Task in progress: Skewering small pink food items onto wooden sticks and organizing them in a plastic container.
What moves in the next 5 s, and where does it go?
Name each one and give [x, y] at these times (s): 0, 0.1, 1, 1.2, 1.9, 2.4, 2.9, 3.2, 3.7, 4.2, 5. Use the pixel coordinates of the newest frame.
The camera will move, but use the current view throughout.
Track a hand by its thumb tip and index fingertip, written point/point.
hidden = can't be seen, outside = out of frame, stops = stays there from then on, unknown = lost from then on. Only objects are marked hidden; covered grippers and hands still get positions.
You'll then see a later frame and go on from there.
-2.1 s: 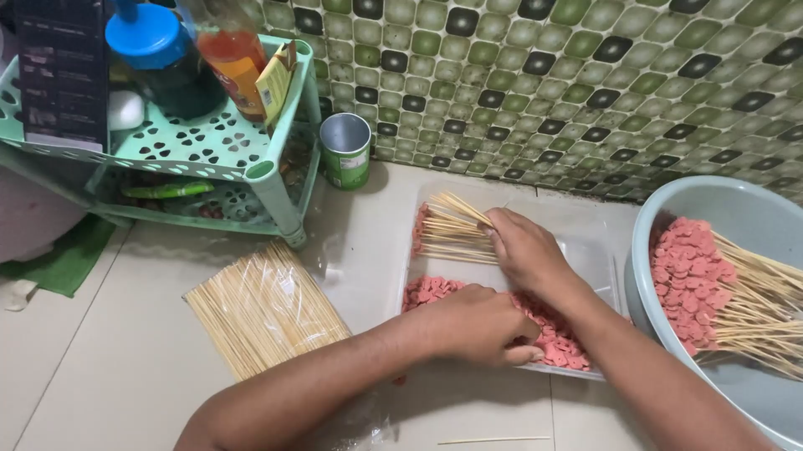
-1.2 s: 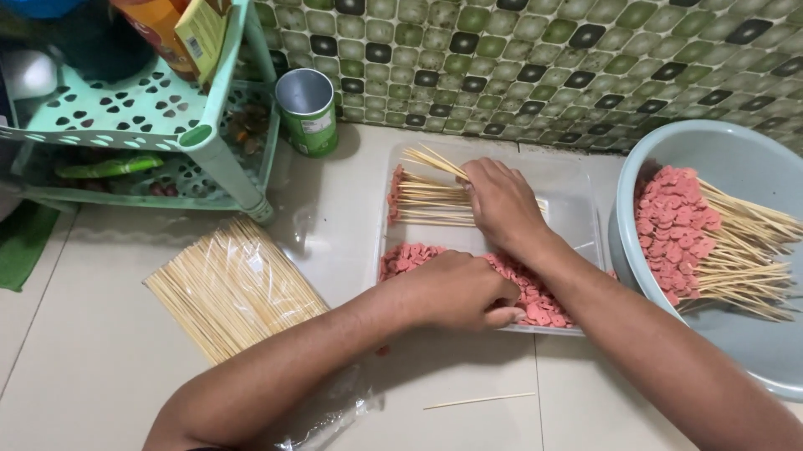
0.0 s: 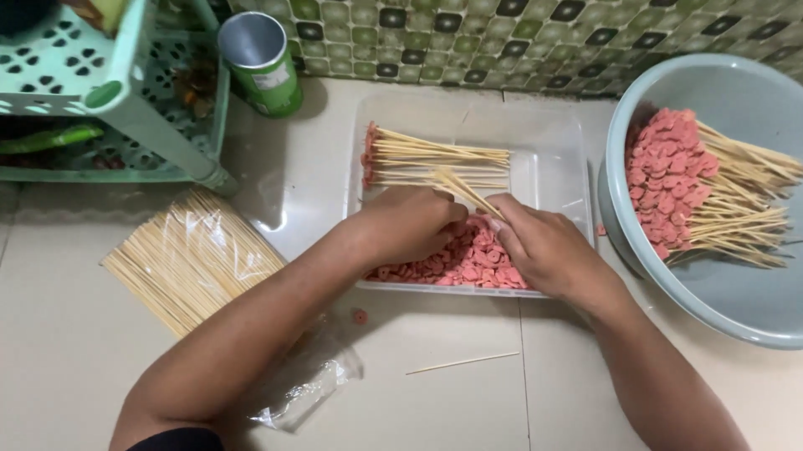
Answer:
bunch of wooden skewers: [474, 197] [474, 196] [474, 193] [475, 192] [474, 193] [475, 193] [491, 180] [512, 168] [526, 172] stops
small pink food slice: hidden hidden hidden hidden hidden hidden hidden [472, 182] [460, 142] [456, 134] [463, 128]
left hand: [446, 237]/[453, 230] [442, 239]/[449, 232] [432, 239]/[446, 247] [424, 237]/[435, 243] [410, 236]/[425, 238] [393, 227]/[418, 251] [452, 226]/[453, 227] [469, 188]/[474, 181] [458, 149]/[467, 133] [456, 138]/[460, 122] [463, 133]/[463, 115]
right hand: [497, 226]/[479, 210] [498, 225]/[479, 211] [499, 219]/[478, 205] [499, 221]/[479, 204] [498, 222]/[479, 204] [494, 223]/[486, 213] [505, 211]/[492, 187] [520, 200]/[505, 179] [525, 198]/[520, 182] stops

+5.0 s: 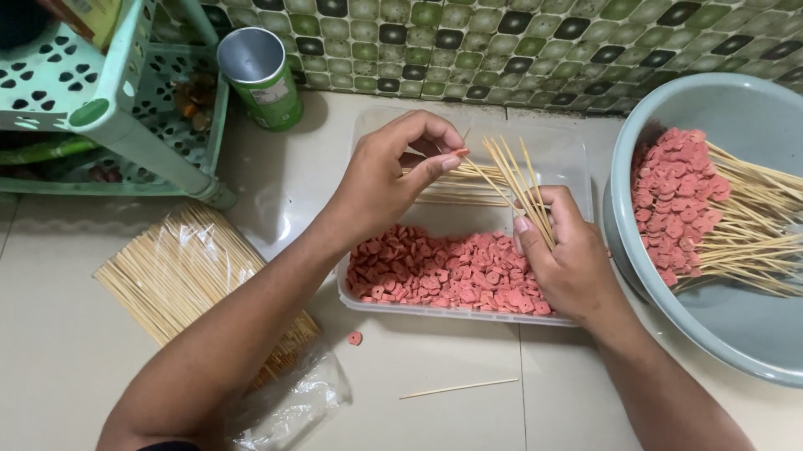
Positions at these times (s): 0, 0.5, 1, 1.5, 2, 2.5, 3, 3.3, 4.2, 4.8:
bunch of wooden skewers: [527, 197] [530, 196] [527, 192] [499, 197] [458, 137] [436, 126] [424, 132] [418, 136] [423, 128] [473, 215]
small pink food slice: [460, 153] [468, 156] [462, 161] [439, 181] hidden hidden hidden hidden hidden hidden
left hand: [460, 158]/[461, 140] [456, 149]/[462, 138] [454, 146]/[462, 137] [480, 298]/[476, 290] [477, 297]/[469, 292] [477, 295]/[467, 292] [474, 294]/[468, 292] [476, 293]/[468, 293] [468, 280]/[462, 275] [434, 254]/[454, 247]
right hand: [524, 224]/[519, 207] [524, 222]/[519, 207] [524, 221]/[516, 211] [509, 227]/[495, 222] [477, 161]/[476, 167] [457, 150]/[446, 149] [451, 151]/[442, 157] [449, 149]/[441, 154] [448, 150]/[446, 147] [501, 246]/[480, 230]

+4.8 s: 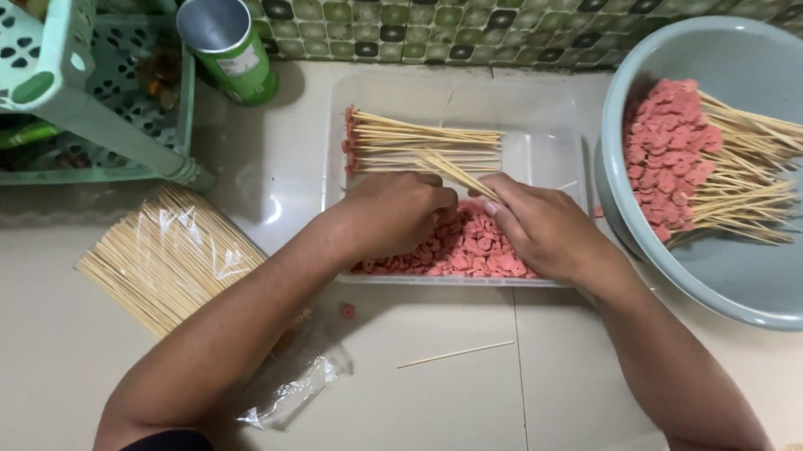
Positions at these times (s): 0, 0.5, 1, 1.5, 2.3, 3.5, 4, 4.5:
bunch of wooden skewers: [463, 177] [467, 175] [466, 178] [468, 179] [469, 179] [512, 151] [517, 151] [515, 158]
left hand: [425, 220]/[446, 212] [418, 232]/[434, 233] [413, 240]/[430, 245] [377, 222]/[406, 248] [381, 233]/[389, 250] [449, 123]/[449, 94] [444, 108]/[444, 83] [450, 119]/[458, 95]
right hand: [493, 207]/[470, 192] [493, 204]/[483, 193] [496, 205]/[482, 185] [498, 207]/[484, 186] [497, 205]/[483, 186] [522, 180]/[521, 164] [522, 177]/[519, 166] [519, 181]/[515, 167]

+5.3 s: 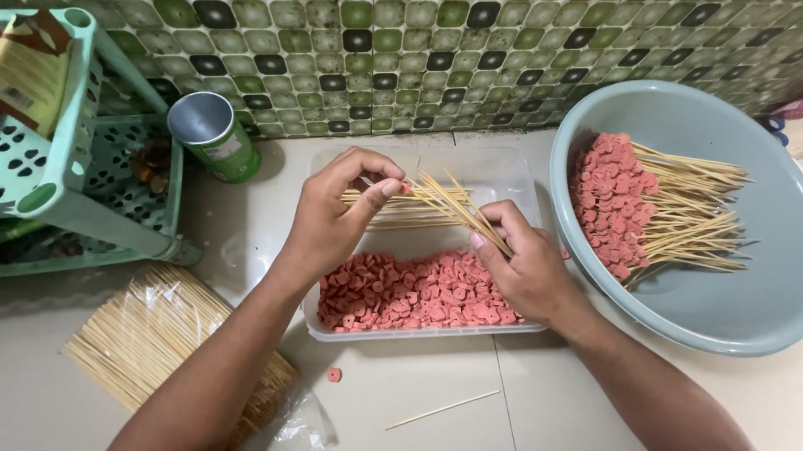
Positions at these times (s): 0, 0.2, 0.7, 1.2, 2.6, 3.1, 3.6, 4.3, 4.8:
bunch of wooden skewers: [470, 217] [470, 216] [475, 215] [471, 206] [378, 196] [376, 197] [380, 196] [382, 191] [404, 181]
left hand: [399, 182]/[401, 175] [400, 183]/[402, 177] [400, 186]/[399, 185] [386, 179]/[390, 175] [457, 336]/[448, 329] [455, 335]/[447, 332] [456, 336]/[448, 333] [456, 334]/[446, 331] [446, 310]/[440, 308]
right hand: [477, 240]/[474, 229] [477, 239]/[473, 229] [481, 236]/[475, 224] [480, 234]/[471, 227] [401, 214]/[399, 219] [402, 216]/[404, 224] [403, 214]/[408, 220] [409, 207]/[412, 214] [431, 210]/[417, 207]

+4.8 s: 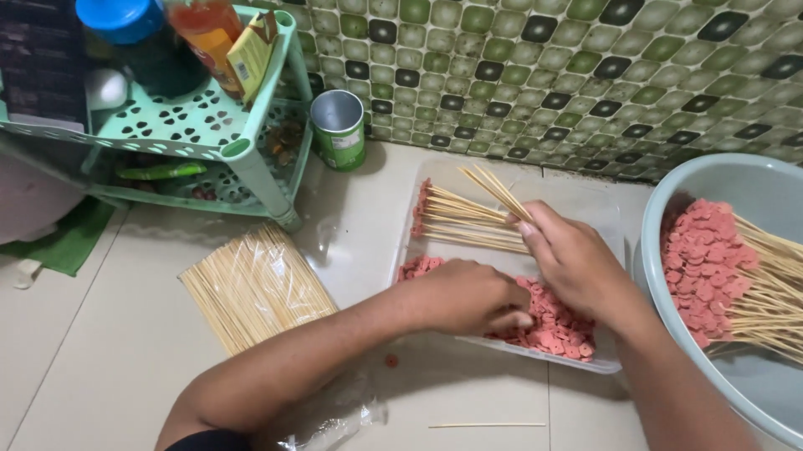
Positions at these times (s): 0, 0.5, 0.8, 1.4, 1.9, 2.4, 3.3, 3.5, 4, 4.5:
bunch of wooden skewers: [503, 197] [507, 243] [506, 243] [507, 248] [502, 252] [502, 252] [565, 239] stops
small pink food slice: hidden hidden hidden hidden hidden hidden [514, 201] [507, 183] stops
left hand: [521, 322]/[511, 321] [488, 287]/[492, 281] [478, 291]/[491, 283] [471, 305]/[481, 305] [475, 324]/[476, 318] [473, 306]/[478, 321] [505, 208]/[510, 196] [498, 184]/[501, 175] [497, 184]/[495, 174] [503, 187]/[505, 174]
right hand: [523, 228]/[508, 223] [534, 272]/[513, 262] [537, 273]/[516, 262] [538, 274]/[515, 265] [532, 277]/[512, 267] [528, 279]/[526, 279] [560, 254]/[560, 239] stops

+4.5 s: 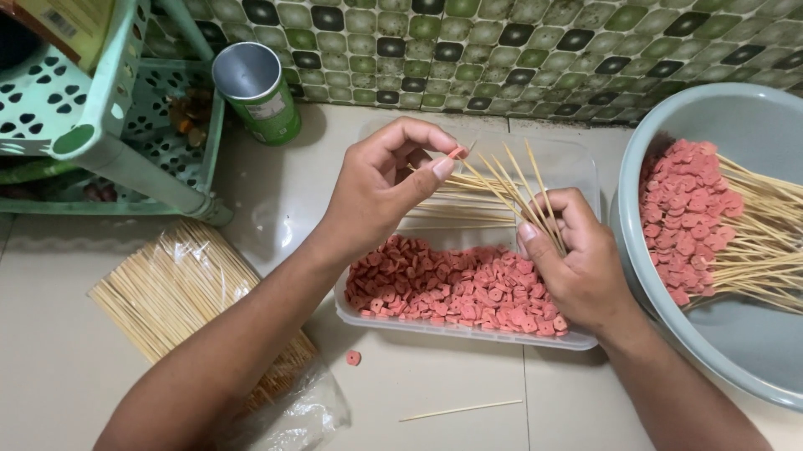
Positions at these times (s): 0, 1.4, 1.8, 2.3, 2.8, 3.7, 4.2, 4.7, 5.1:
bunch of wooden skewers: [534, 207] [529, 210] [529, 200] [501, 207] [477, 204] [416, 154] [412, 158] [443, 169] [464, 236]
small pink food slice: [458, 153] [457, 165] [457, 170] [428, 190] [405, 205] hidden hidden hidden hidden
left hand: [452, 161]/[454, 142] [449, 163]/[457, 151] [448, 167]/[453, 163] [510, 350]/[501, 341] [487, 367]/[491, 342] [484, 365]/[488, 342] [483, 366]/[487, 343] [471, 300]/[477, 292] [447, 285]/[458, 276]
right hand: [529, 227]/[527, 211] [523, 232]/[519, 216] [528, 230]/[517, 225] [514, 240]/[501, 227] [500, 234]/[491, 228] [448, 172]/[438, 174] [446, 170]/[441, 168] [477, 202]/[459, 198] [500, 266]/[478, 251]

